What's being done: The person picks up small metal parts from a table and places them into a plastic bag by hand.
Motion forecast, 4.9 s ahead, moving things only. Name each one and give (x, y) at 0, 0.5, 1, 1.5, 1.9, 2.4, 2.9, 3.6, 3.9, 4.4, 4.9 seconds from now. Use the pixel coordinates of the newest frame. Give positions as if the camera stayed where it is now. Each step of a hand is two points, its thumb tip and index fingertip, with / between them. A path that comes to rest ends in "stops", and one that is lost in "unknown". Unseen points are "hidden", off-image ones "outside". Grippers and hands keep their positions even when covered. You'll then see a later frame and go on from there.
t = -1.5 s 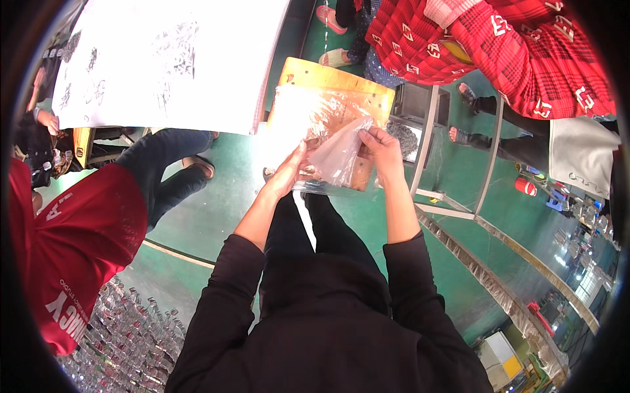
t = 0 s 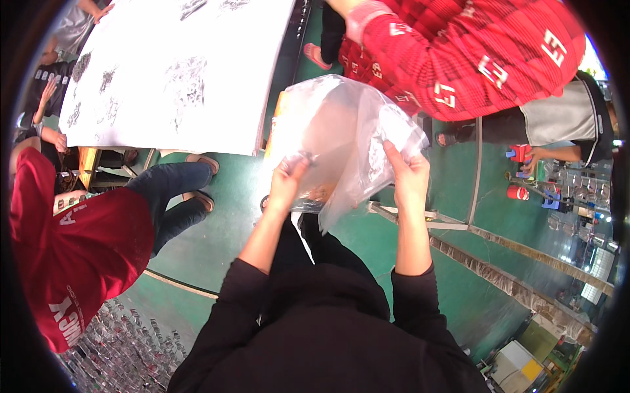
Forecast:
clear plastic bag: (345, 145) (322, 165) (325, 164) (316, 166) (323, 163) (324, 164) (364, 180) (443, 346) (465, 350) (533, 335) (556, 318)
left hand: (311, 162)/(304, 148) (318, 122)/(318, 114) (314, 117)/(315, 106) (275, 174)/(263, 166) (282, 172)/(269, 167) (285, 173)/(272, 172) (300, 175)/(307, 159) (442, 301)/(431, 308) (465, 325)/(462, 325) (538, 314)/(537, 315) (565, 303)/(565, 305)
right hand: (388, 146)/(388, 137) (349, 208)/(345, 207) (359, 209)/(364, 213) (361, 169)/(372, 171) (361, 164)/(365, 167) (357, 160)/(359, 158) (395, 199)/(397, 191) (453, 371)/(449, 368) (472, 364)/(470, 362) (531, 350)/(529, 349) (549, 336)/(551, 335)

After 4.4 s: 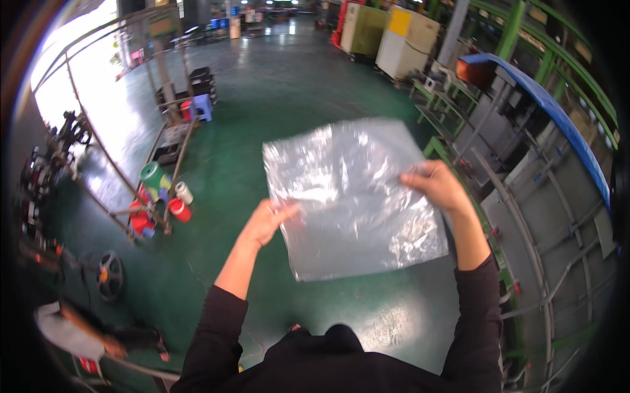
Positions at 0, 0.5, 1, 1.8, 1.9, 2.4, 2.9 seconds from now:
clear plastic bag: (354, 199) (317, 75) (293, 42) (286, 29) (289, 30) (298, 26) (292, 20)
left hand: (294, 211)/(298, 207) (281, 67)/(285, 63) (269, 40)/(274, 38) (270, 31)/(272, 34) (274, 33)/(276, 34) (293, 30)/(295, 29) (291, 24)/(293, 23)
right hand: (402, 182)/(400, 180) (360, 65)/(356, 61) (327, 42)/(324, 40) (301, 26)/(298, 26) (299, 26)/(298, 26) (297, 23)/(294, 23) (294, 17)/(293, 16)

